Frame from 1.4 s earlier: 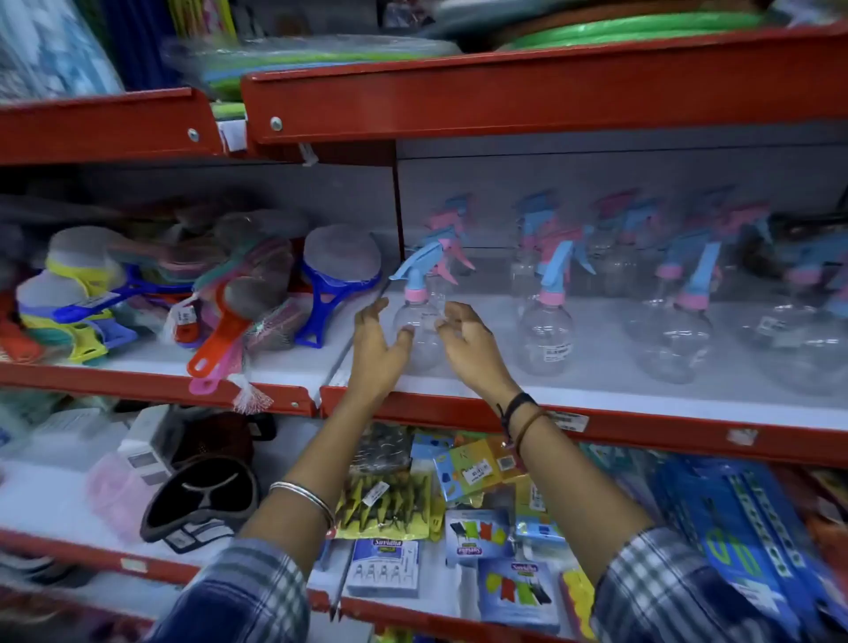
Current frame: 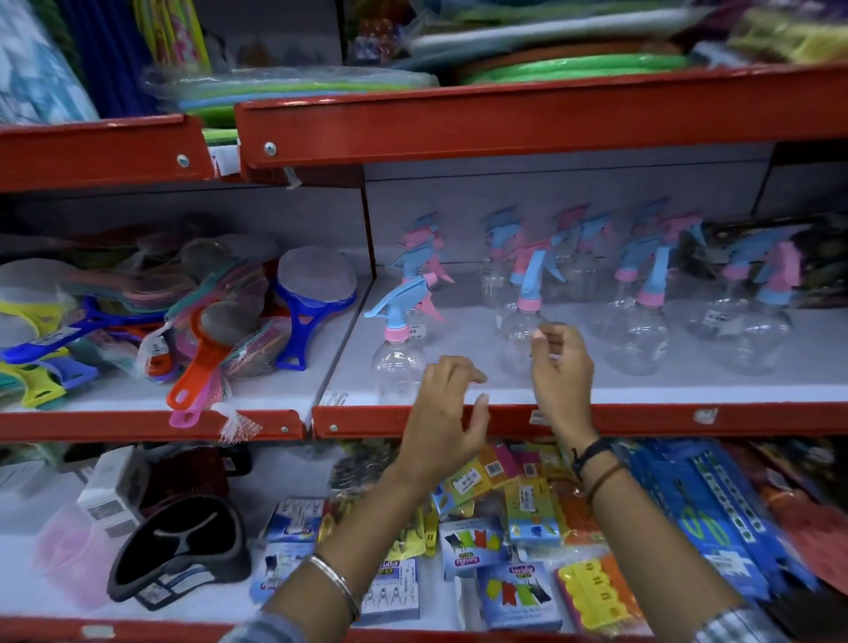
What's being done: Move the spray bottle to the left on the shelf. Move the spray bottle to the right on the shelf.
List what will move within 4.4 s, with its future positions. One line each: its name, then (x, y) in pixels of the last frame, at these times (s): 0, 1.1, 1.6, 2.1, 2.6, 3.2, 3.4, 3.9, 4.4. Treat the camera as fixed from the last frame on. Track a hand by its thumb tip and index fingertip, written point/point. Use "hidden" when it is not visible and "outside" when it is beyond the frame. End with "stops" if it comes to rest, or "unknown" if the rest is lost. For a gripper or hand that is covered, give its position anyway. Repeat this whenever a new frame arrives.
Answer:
clear spray bottle with blue head and pink collar: (526, 322) (537, 344) stops
clear spray bottle with blue head and pink collar: (644, 317) (644, 317) (644, 317) (653, 324) (680, 344) stops
clear spray bottle with pink head and blue collar: (765, 316) (765, 316) (765, 316) (765, 316) (765, 316) (765, 316) (767, 316) (799, 325) (822, 342)
left hand: (484, 395)/(484, 376) (545, 385)/(516, 334) (658, 359)/(658, 337) (671, 343)/(635, 309) (698, 363)/(668, 326) (810, 365)/(787, 329) (785, 339)/(741, 308) (817, 351)/(788, 312) (836, 360)/(802, 329)
right hand: (537, 331)/(534, 326) (560, 349)/(548, 346) (690, 320)/(684, 314) (679, 329)/(663, 321) (707, 343)/(689, 342) (835, 320)/(816, 316) (805, 320)/(782, 313) (830, 328)/(812, 326) outside/(846, 352)

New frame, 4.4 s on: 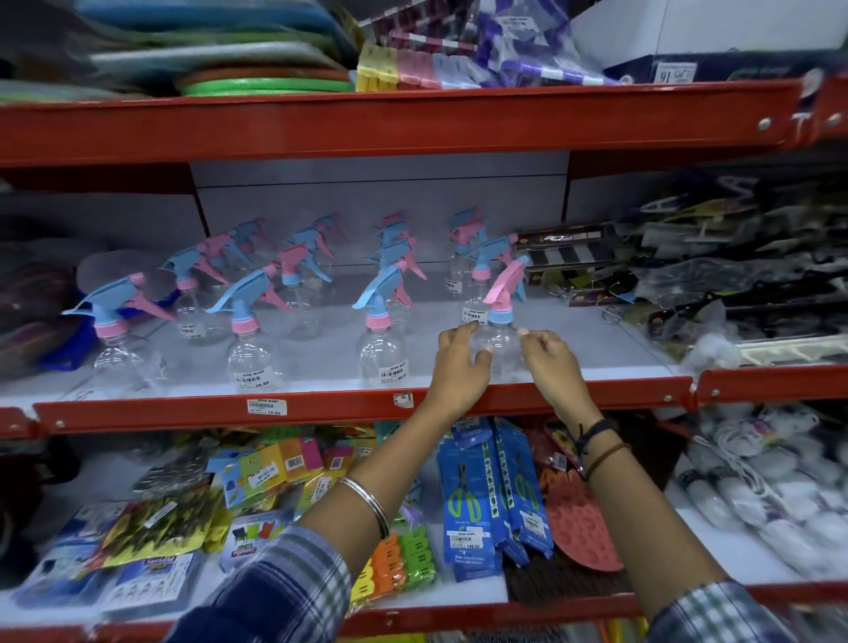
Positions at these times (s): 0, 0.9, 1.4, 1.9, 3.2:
left hand: (488, 347)/(480, 322) (474, 320)/(491, 326) (376, 352)/(381, 324) (341, 332)/(364, 333) (192, 348)/(221, 337)
right hand: (523, 327)/(515, 341) (537, 331)/(509, 345) (483, 347)/(473, 342) (422, 334)/(406, 358) (272, 337)/(265, 350)

